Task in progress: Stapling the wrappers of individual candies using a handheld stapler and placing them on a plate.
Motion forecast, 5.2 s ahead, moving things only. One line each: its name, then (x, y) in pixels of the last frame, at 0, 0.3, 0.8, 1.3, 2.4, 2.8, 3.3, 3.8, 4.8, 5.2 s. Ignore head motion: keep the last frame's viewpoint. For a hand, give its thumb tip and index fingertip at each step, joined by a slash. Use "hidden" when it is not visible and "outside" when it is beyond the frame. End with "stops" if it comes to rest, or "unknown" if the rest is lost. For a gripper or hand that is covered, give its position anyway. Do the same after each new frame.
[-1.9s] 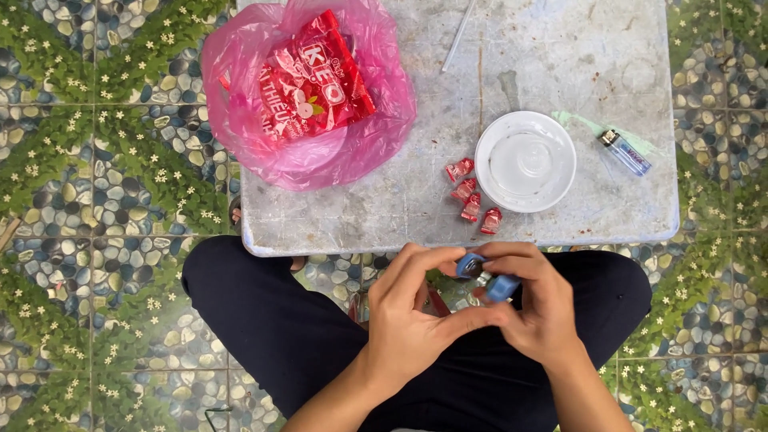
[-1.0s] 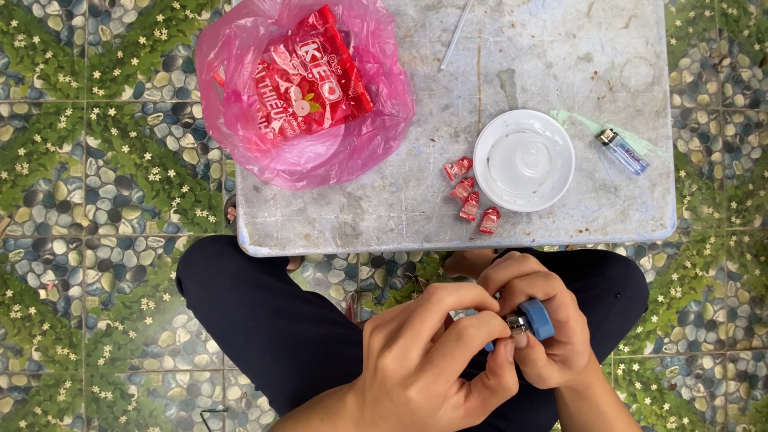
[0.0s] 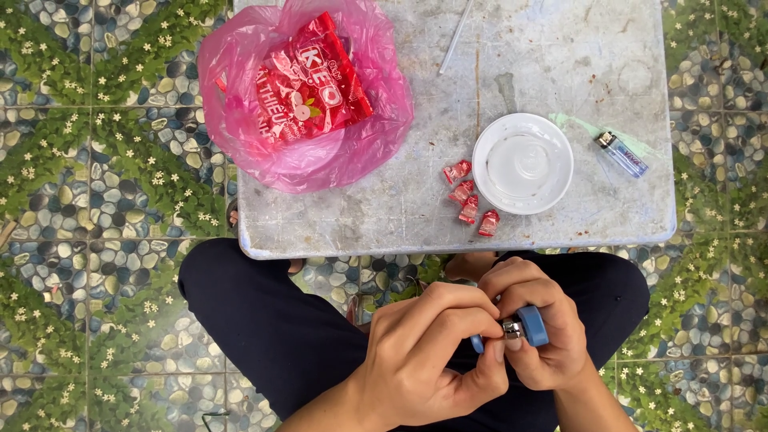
blue handheld stapler: (517, 328) (514, 327) (513, 332) (518, 325) (537, 342) (539, 332) (518, 324) (485, 298) (476, 237) (452, 217)
left hand: (500, 331)/(495, 325) (498, 332)/(492, 326) (495, 339)/(486, 334) (486, 332)/(497, 309) (518, 342)/(516, 339) (517, 338)/(525, 322) (492, 337)/(490, 305) (485, 321)/(479, 281) (328, 239)/(343, 205) (327, 231)/(343, 209)
right hand: (512, 336)/(501, 314) (505, 335)/(498, 314) (503, 341)/(495, 319) (511, 330)/(501, 310) (522, 348)/(515, 331) (531, 335)/(515, 323) (542, 355)/(506, 282) (491, 315)/(486, 280) (472, 242)/(487, 216) (439, 219)/(445, 199)

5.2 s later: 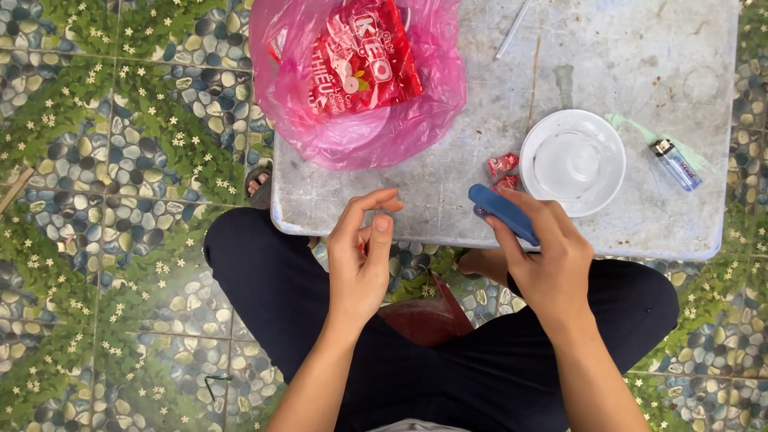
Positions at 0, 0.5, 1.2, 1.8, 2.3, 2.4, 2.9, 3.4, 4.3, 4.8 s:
blue handheld stapler: (504, 214) (490, 194) (500, 190) (519, 222) (507, 290) (515, 297) (544, 346) (544, 358) (540, 368) (541, 369)
left hand: (378, 215)/(394, 193) (388, 210)/(402, 192) (398, 215)/(405, 199) (420, 227)/(424, 209) (503, 305)/(494, 281) (517, 317)/(498, 289) (529, 352)/(525, 342) (536, 370)/(527, 361) (526, 371)/(522, 364) (534, 374)/(524, 365)
right hand: (488, 214)/(501, 194) (471, 191)/(491, 175) (494, 201)/(519, 189) (519, 238)/(549, 232) (507, 307)/(497, 273) (519, 314)/(507, 295) (525, 352)/(515, 336) (529, 371)/(515, 346) (520, 381)/(515, 358) (517, 382)/(514, 359)

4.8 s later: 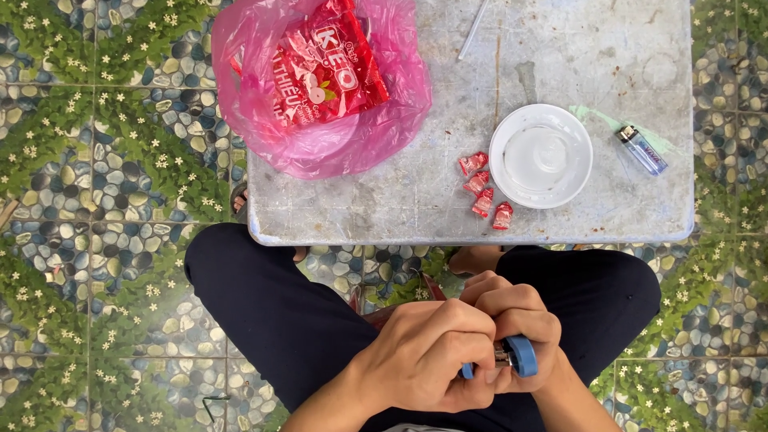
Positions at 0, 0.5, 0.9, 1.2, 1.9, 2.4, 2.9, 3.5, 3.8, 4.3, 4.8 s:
blue handheld stapler: (509, 356) (521, 341) (545, 338) (548, 359) (550, 363) (544, 356) (560, 316) (575, 337) (567, 344) (554, 355) (550, 358)
left hand: (501, 361)/(490, 353) (517, 356)/(507, 344) (506, 327)/(522, 322) (529, 355)/(541, 346) (532, 358)/(539, 358) (533, 352)/(536, 345) (538, 328)/(555, 314) (558, 336)/(553, 329) (550, 344)/(538, 334) (533, 363)/(526, 351) (527, 356)/(520, 351)
right hand: (487, 371)/(488, 350) (502, 361)/(499, 340) (553, 347)/(526, 328) (552, 357)/(525, 339) (551, 359)/(526, 344) (545, 354)/(519, 332) (570, 314)/(530, 313) (551, 339)/(555, 316) (546, 346)/(550, 319) (524, 359)/(533, 330) (527, 357)/(534, 332)

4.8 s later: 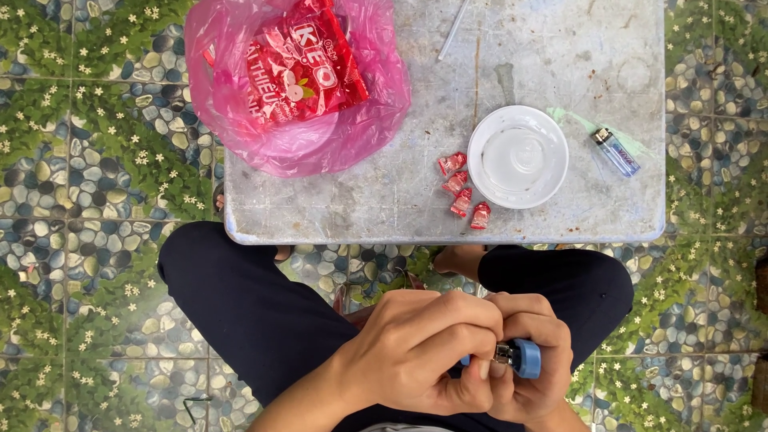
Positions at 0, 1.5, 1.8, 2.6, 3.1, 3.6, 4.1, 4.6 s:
blue handheld stapler: (514, 356) (514, 343) (515, 341) (512, 299) (472, 330) (460, 347) (514, 336) (527, 329)
red wrapped candy: hidden hidden hidden (100, 376) (376, 337) (394, 345) (449, 326) (461, 333)
left hand: (487, 354)/(483, 350) (485, 328)/(474, 335) (471, 325)/(475, 330) outside (305, 307)/(388, 270) (286, 394)/(380, 303) (429, 324)/(429, 327) (450, 330)/(442, 343)
right hand: (495, 355)/(502, 330) (495, 346)/(501, 321) (496, 337)/(502, 319) (509, 303)/(511, 291) (414, 350)/(449, 316) (405, 346)/(415, 334) (459, 339)/(468, 315) (465, 340)/(474, 323)

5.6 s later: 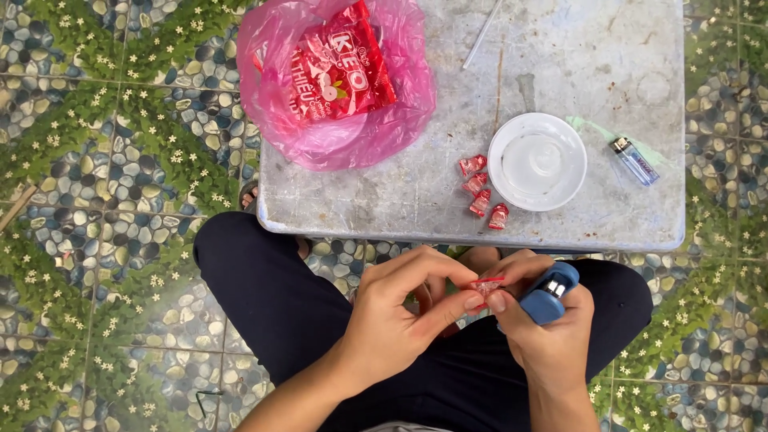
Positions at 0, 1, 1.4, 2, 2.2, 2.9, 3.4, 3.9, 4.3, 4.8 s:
blue handheld stapler: (548, 293) (540, 327) (537, 304) (539, 368) (542, 370) (558, 384) (539, 371) (541, 331) (523, 356) (518, 308)
red wrapped candy: (484, 292) (485, 304) (482, 296) (472, 369) (474, 371) (481, 370) (485, 344) (473, 323) (464, 319) (465, 323)
left hand: (480, 295)/(474, 286) (478, 306)/(481, 299) (464, 287)/(466, 291) (431, 359)/(448, 375) (425, 352)/(449, 372) (432, 356)/(459, 375) (469, 326)/(477, 328) (471, 311)/(480, 298) (461, 302)/(470, 302) (459, 306)/(464, 309)
right hand: (489, 294)/(503, 286) (485, 307)/(492, 304) (482, 323)/(489, 288) (494, 366)/(508, 336) (493, 385)/(504, 343) (490, 376)/(509, 376) (475, 343)/(494, 336) (483, 316)/(490, 313) (472, 327)/(479, 322) (468, 320)/(474, 312)

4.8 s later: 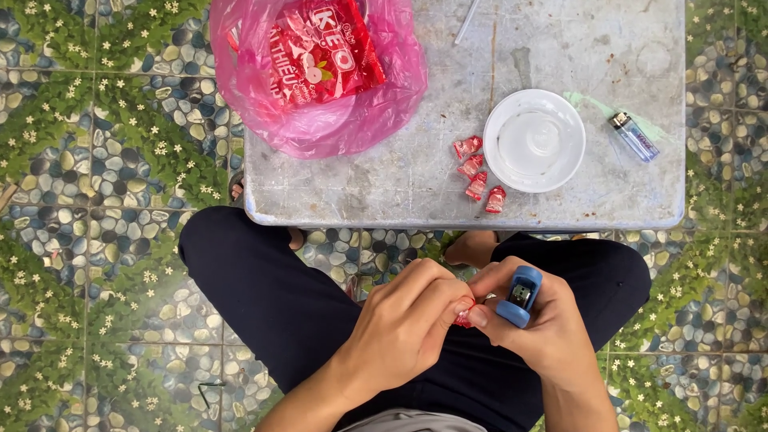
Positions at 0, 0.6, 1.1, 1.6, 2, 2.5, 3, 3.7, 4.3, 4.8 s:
blue handheld stapler: (520, 296) (521, 314) (534, 314) (544, 316) (547, 317) (523, 308) (528, 309) (499, 311) (510, 295) (494, 278)
red wrapped candy: (464, 314) (463, 308) (464, 306) (465, 305) (481, 308) (468, 306) (456, 302) (435, 299) (440, 279) (439, 272)
left hand: (459, 297)/(463, 300) (459, 300)/(456, 305) (465, 303)/(466, 309) (483, 320)/(482, 295) (470, 305)/(471, 301) (467, 325)/(468, 309) (462, 350)/(463, 278) (449, 304)/(445, 304) (453, 281)/(445, 290) (450, 275)/(444, 282)
right hand: (467, 311)/(474, 301) (468, 315)/(474, 299) (481, 310)/(480, 309) (493, 295)/(492, 300) (489, 316)/(488, 306) (471, 313)/(465, 317) (473, 303)/(475, 310) (467, 317)/(466, 309) (458, 306)/(481, 275) (490, 310)/(495, 252)

